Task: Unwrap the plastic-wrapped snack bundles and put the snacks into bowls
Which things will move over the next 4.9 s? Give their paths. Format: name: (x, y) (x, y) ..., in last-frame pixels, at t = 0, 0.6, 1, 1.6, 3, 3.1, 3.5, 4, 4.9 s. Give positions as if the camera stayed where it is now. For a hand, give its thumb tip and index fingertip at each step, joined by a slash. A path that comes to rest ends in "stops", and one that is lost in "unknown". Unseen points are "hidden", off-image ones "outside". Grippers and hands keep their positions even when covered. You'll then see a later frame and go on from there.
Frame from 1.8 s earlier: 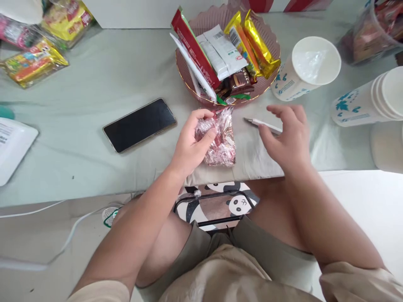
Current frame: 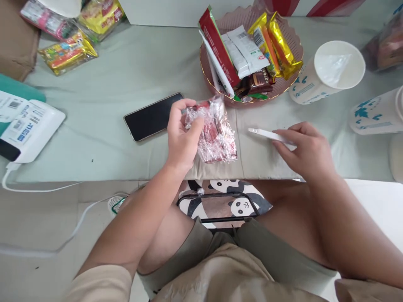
white utility knife: (274, 136) (295, 126) stops
clear plastic wrap: (213, 132) (225, 145) (222, 137) (231, 134) (232, 152) (230, 150) (230, 139) (234, 131) (230, 118)
bunch of red and brown snack bars: (213, 133) (224, 145) (226, 146) (232, 131) (229, 145) (229, 145) (229, 145) (229, 145) (219, 143)
left hand: (201, 114)/(193, 105) (220, 130)/(217, 129) (199, 106)/(192, 124) (179, 110)/(176, 113) (206, 124)/(207, 128) (202, 116)/(200, 124) (197, 100)/(195, 106) (188, 74)/(180, 95) (196, 102)/(197, 107)
right hand: (274, 141)/(272, 135) (232, 162)/(230, 144) (258, 151)/(250, 151) (291, 144)/(283, 142) (254, 124)/(258, 108) (257, 131)/(261, 111) (271, 104)/(279, 111) (301, 95)/(297, 101) (228, 157)/(216, 135)

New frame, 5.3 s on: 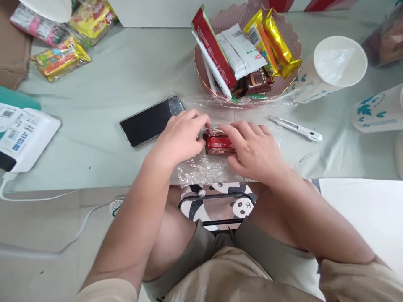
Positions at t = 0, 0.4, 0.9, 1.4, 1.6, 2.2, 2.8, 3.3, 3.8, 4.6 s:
clear plastic wrap: (224, 138) (224, 138) (224, 138) (216, 140) (220, 145) (227, 146) (225, 149) (229, 145) (245, 154) (216, 138)
bunch of red and brown snack bars: (220, 142) (221, 143) (226, 150) (235, 151) (279, 146) (250, 78) (257, 74) stops
left hand: (196, 137)/(209, 129) (197, 140)/(208, 131) (195, 144)/(210, 126) (196, 145)/(209, 124) (194, 136)/(212, 123) (209, 119)/(218, 116) (198, 124)/(213, 112) (197, 109)/(198, 113) (191, 121)/(181, 115) (163, 112)/(155, 111)
right hand: (232, 151)/(218, 129) (231, 152)/(222, 130) (231, 156)/(226, 142) (238, 157)/(235, 141) (264, 167)/(274, 141) (252, 90)/(250, 44) (250, 141)/(243, 142) (269, 144)/(262, 140) (315, 124)/(310, 126) (264, 158)/(272, 131)

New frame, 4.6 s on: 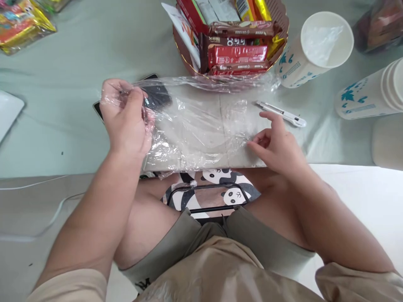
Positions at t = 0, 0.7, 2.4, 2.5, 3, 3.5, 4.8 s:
clear plastic wrap: (198, 123) (186, 122) (180, 126) (186, 123) (203, 125) (212, 132) (218, 114)
left hand: (139, 92)/(129, 91) (122, 101)/(106, 88) (103, 74)/(97, 82) (108, 82)/(97, 81) (161, 108)/(152, 95) (172, 120)/(165, 121) (177, 107)/(165, 92)
right hand: (247, 144)/(256, 117) (245, 143)/(242, 146) (221, 104)/(219, 105) (232, 94)/(229, 98) (263, 82)/(262, 86) (252, 100)/(262, 104) (285, 105)/(280, 103)

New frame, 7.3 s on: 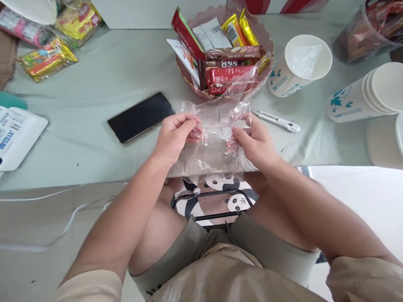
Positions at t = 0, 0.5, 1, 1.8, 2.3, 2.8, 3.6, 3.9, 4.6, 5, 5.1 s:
clear plastic wrap: (219, 130) (215, 134) (212, 131) (219, 132) (219, 130) (217, 124) (210, 149) (208, 150) (218, 140) (212, 130) (214, 128)
left hand: (198, 121)/(195, 123) (216, 138)/(197, 115) unknown
right hand: (225, 128)/(231, 122) (223, 127)/(228, 122) (220, 127)/(225, 124) (237, 116)/(239, 116) (232, 121)/(232, 115) (228, 127)/(232, 128) (228, 136)/(232, 145) (236, 129)/(237, 137) (227, 125)/(237, 106) (222, 129)/(230, 126) (225, 126)/(235, 127)

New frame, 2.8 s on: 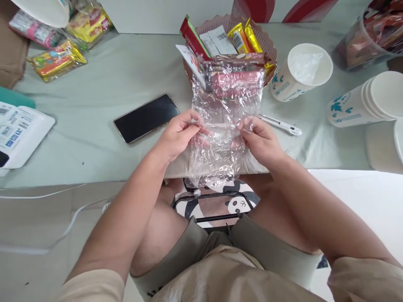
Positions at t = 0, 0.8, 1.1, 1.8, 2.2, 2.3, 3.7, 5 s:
clear plastic wrap: (222, 126) (215, 151) (213, 151) (223, 142) (217, 132) (219, 130) (219, 143) (229, 132)
left hand: (206, 127)/(200, 125) (208, 126)/(204, 132) (197, 130)/(196, 135) (213, 129)/(202, 107) (201, 119)/(187, 103) (197, 118)/(183, 102) (208, 141)/(205, 129) (224, 140)/(221, 113)
right hand: (233, 129)/(236, 130) (233, 138)/(236, 147) (240, 131)/(242, 139) (232, 127)/(242, 109) (228, 131)/(234, 129) (230, 128)/(239, 129) (240, 130)/(242, 120) (232, 133)/(240, 113)

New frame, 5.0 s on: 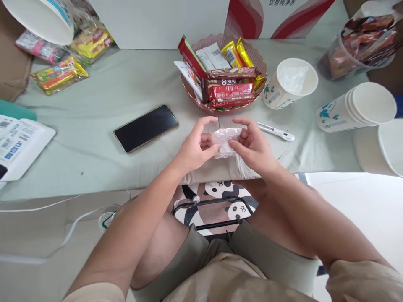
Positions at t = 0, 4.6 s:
left hand: (221, 148)/(218, 123) (62, 87)/(55, 85)
right hand: (228, 142)/(236, 123) (211, 109)/(205, 83)

